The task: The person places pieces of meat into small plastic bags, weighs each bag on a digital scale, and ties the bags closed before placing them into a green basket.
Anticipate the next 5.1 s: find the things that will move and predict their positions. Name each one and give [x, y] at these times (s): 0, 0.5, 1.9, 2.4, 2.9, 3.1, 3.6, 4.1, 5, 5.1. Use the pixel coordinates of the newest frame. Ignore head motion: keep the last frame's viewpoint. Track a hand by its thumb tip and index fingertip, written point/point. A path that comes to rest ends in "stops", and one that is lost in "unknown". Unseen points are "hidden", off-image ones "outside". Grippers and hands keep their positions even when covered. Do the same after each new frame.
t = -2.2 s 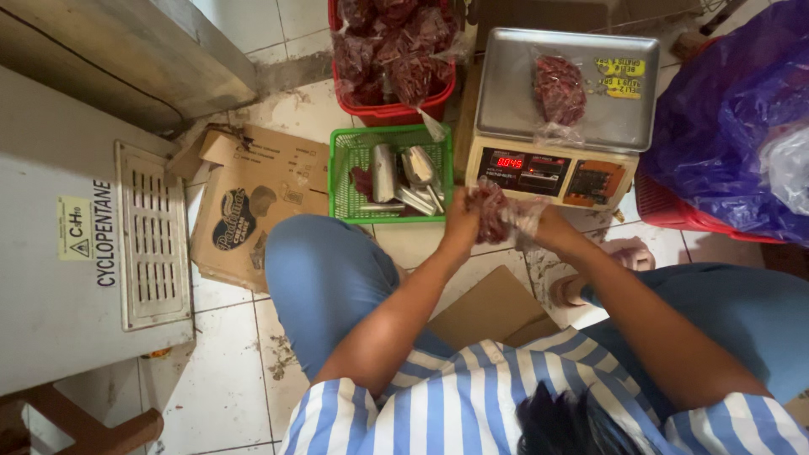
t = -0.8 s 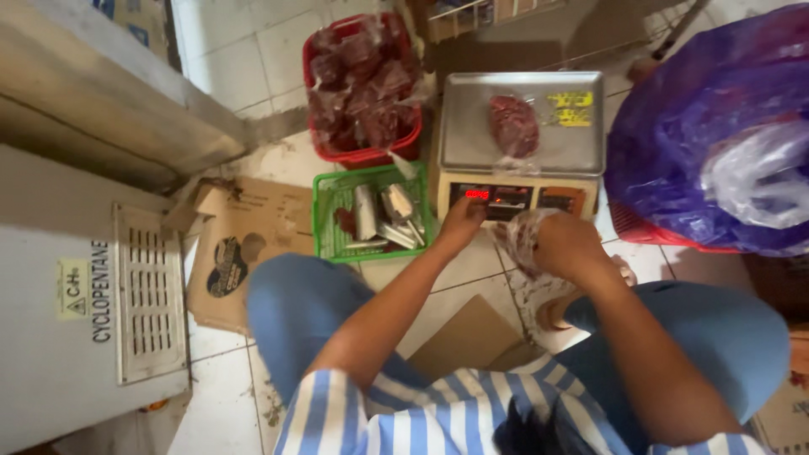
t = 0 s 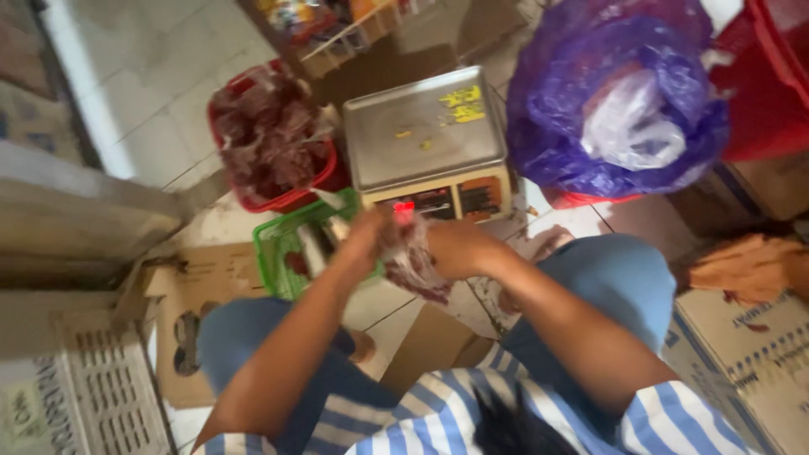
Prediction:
clear plastic bag with red meat pieces: [423, 268] [448, 271] [440, 286] [452, 289] [464, 291] [471, 289] [452, 281] [428, 264] [430, 245] [433, 232]
small plastic bag of red meat: [397, 253] [416, 308] [422, 252] [436, 249] [388, 271] [423, 244] [421, 251] [404, 253] [385, 232] [390, 230]
left hand: [392, 214]/[392, 221] [435, 270]/[432, 248] [416, 242]/[422, 239] [437, 254]/[440, 248] [426, 243]/[430, 241] [429, 252]/[420, 236] [423, 252]/[425, 240] [383, 237]/[386, 232] [356, 220]/[356, 212] [360, 218]/[360, 210]
right hand: [436, 266]/[431, 257] [445, 269]/[426, 252] [429, 259]/[426, 241] [445, 264]/[452, 256] [432, 259]/[437, 255] [435, 255]/[435, 247] [429, 255]/[431, 248] [430, 235]/[426, 225] [444, 247]/[441, 234] [445, 229]/[445, 225]

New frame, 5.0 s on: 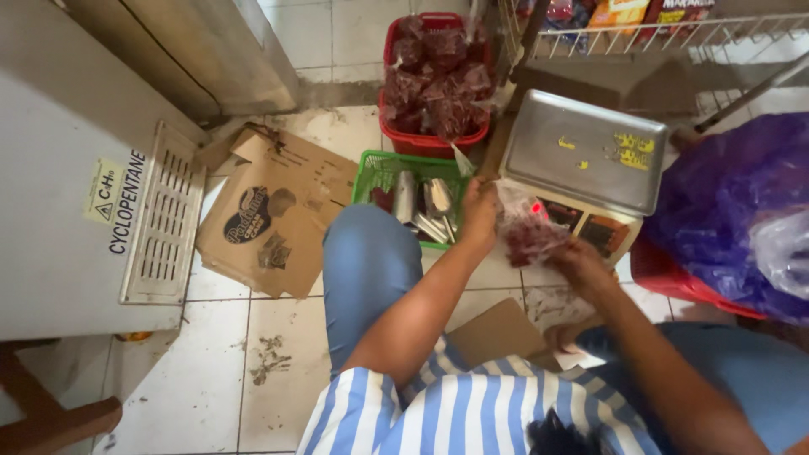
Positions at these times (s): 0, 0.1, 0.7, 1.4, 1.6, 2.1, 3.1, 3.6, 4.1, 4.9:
clear plastic bag with red meat pieces: [536, 241] [552, 231] [589, 223] [550, 195] [545, 190] [532, 179] [540, 170] [537, 162] [517, 171] [532, 150]
small plastic bag of red meat: [513, 209] [517, 209] [541, 224] [533, 220] [534, 214] [534, 216] [518, 207] [511, 205] [508, 215] [504, 202]
left hand: [494, 185]/[496, 178] [496, 185]/[499, 178] [530, 195]/[535, 197] [521, 196]/[529, 197] [515, 196]/[523, 196] [507, 197]/[517, 193] [498, 196]/[506, 193] [493, 191]/[503, 184] [491, 187]/[501, 182] [485, 186]/[489, 174]
right hand: [553, 248]/[550, 236] [569, 233]/[567, 230] [579, 216]/[591, 198] [548, 183]/[552, 159] [553, 173]/[550, 165] [532, 157]/[532, 154] [551, 159]/[539, 150] [534, 232]/[553, 141] [520, 205]/[517, 191] [524, 175]/[525, 164]

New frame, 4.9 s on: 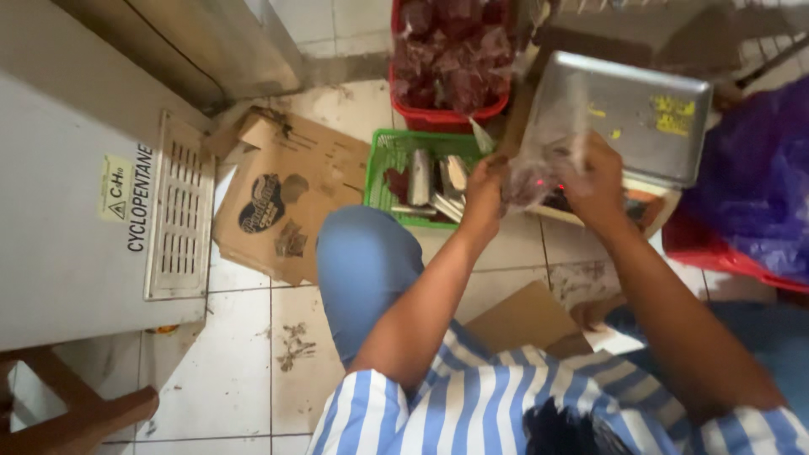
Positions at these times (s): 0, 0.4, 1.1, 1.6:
clear plastic bag with red meat pieces: [560, 133] [566, 111] [440, 172] [440, 172]
small plastic bag of red meat: [526, 185] [481, 184] [478, 199] [638, 136]
left hand: [504, 168]/[509, 154] [463, 171]/[466, 158] [470, 178]/[473, 166] [532, 184]/[530, 170]
right hand: [549, 157]/[551, 144] [576, 111]/[575, 108] [487, 233]/[478, 205] [666, 109]/[663, 110]

